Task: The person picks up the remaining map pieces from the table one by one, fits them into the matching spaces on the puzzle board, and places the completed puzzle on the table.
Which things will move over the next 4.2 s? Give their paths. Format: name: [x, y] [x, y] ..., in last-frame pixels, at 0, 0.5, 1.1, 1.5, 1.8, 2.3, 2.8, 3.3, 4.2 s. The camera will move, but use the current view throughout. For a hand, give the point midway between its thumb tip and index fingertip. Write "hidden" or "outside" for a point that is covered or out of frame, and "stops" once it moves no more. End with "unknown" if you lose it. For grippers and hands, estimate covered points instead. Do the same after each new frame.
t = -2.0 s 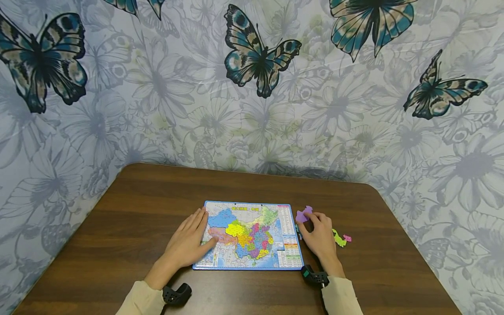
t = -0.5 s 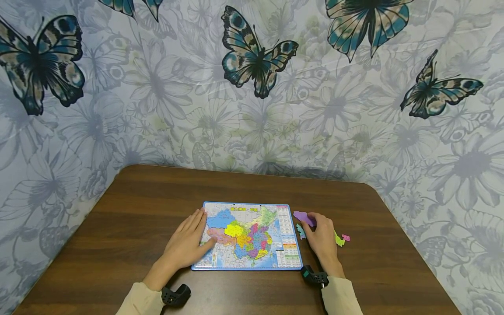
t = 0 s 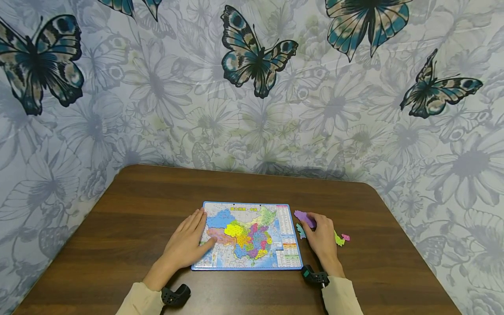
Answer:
large purple map piece: [305, 219] [305, 218] [305, 216] [305, 214] [304, 214] [298, 213] [293, 212] [284, 211] [259, 216]
right hand: [305, 220] [305, 219] [305, 218] [304, 216] [303, 216] [297, 216] [292, 215] [282, 215] [256, 221]

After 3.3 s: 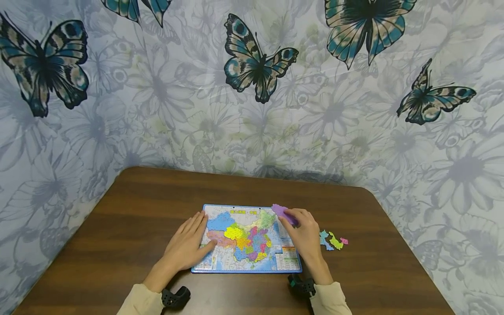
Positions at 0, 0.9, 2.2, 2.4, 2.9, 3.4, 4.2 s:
large purple map piece: [283, 214] [259, 218] [239, 225] [237, 228] [228, 231] [222, 236] [221, 239]
right hand: [282, 217] [257, 223] [237, 227] [233, 229] [224, 233] [218, 237] [218, 241]

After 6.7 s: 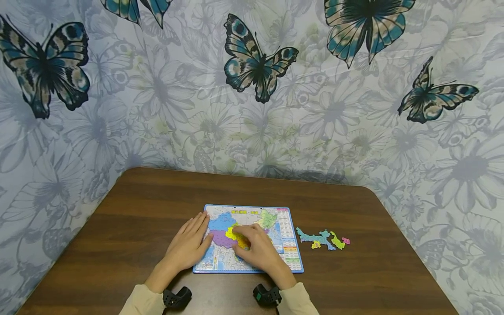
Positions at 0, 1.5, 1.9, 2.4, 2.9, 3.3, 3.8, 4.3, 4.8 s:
right hand: [231, 241] [246, 241] [255, 241] [264, 239] [279, 235] [288, 233] [300, 233] stops

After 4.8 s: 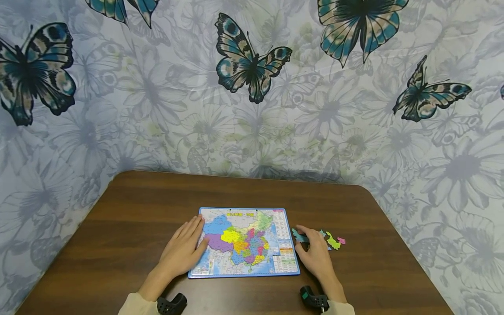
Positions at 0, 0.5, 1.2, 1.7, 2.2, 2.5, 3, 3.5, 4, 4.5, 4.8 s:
long teal map piece: [302, 238] [302, 238] [302, 238] [302, 238] [302, 238] [302, 238] [305, 250] [308, 249] [306, 246] [306, 247] [309, 243]
right hand: [298, 237] [297, 238] [296, 241] [297, 241] [297, 241] [304, 238] [310, 239] stops

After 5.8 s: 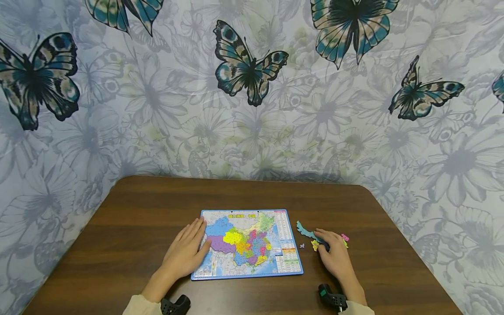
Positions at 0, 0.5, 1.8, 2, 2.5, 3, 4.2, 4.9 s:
right hand: [318, 239] [319, 240] [303, 245] stops

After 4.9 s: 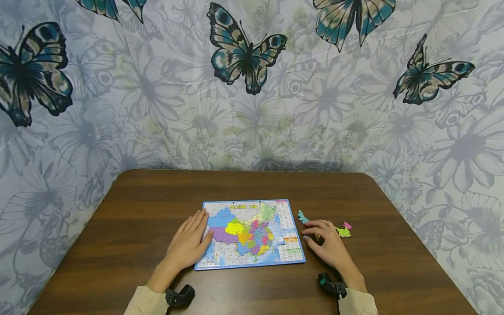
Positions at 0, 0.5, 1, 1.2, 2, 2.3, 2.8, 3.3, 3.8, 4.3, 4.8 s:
tiny lavender map piece: [303, 234] [306, 236] [304, 235] [305, 234] [306, 233] [305, 234] [306, 231] [304, 225] [293, 220] [279, 219] [267, 220]
right hand: [305, 238] [307, 238] [308, 238] [308, 236] [308, 238] [306, 238] [307, 237] [304, 230] [293, 224] [279, 222] [267, 223]

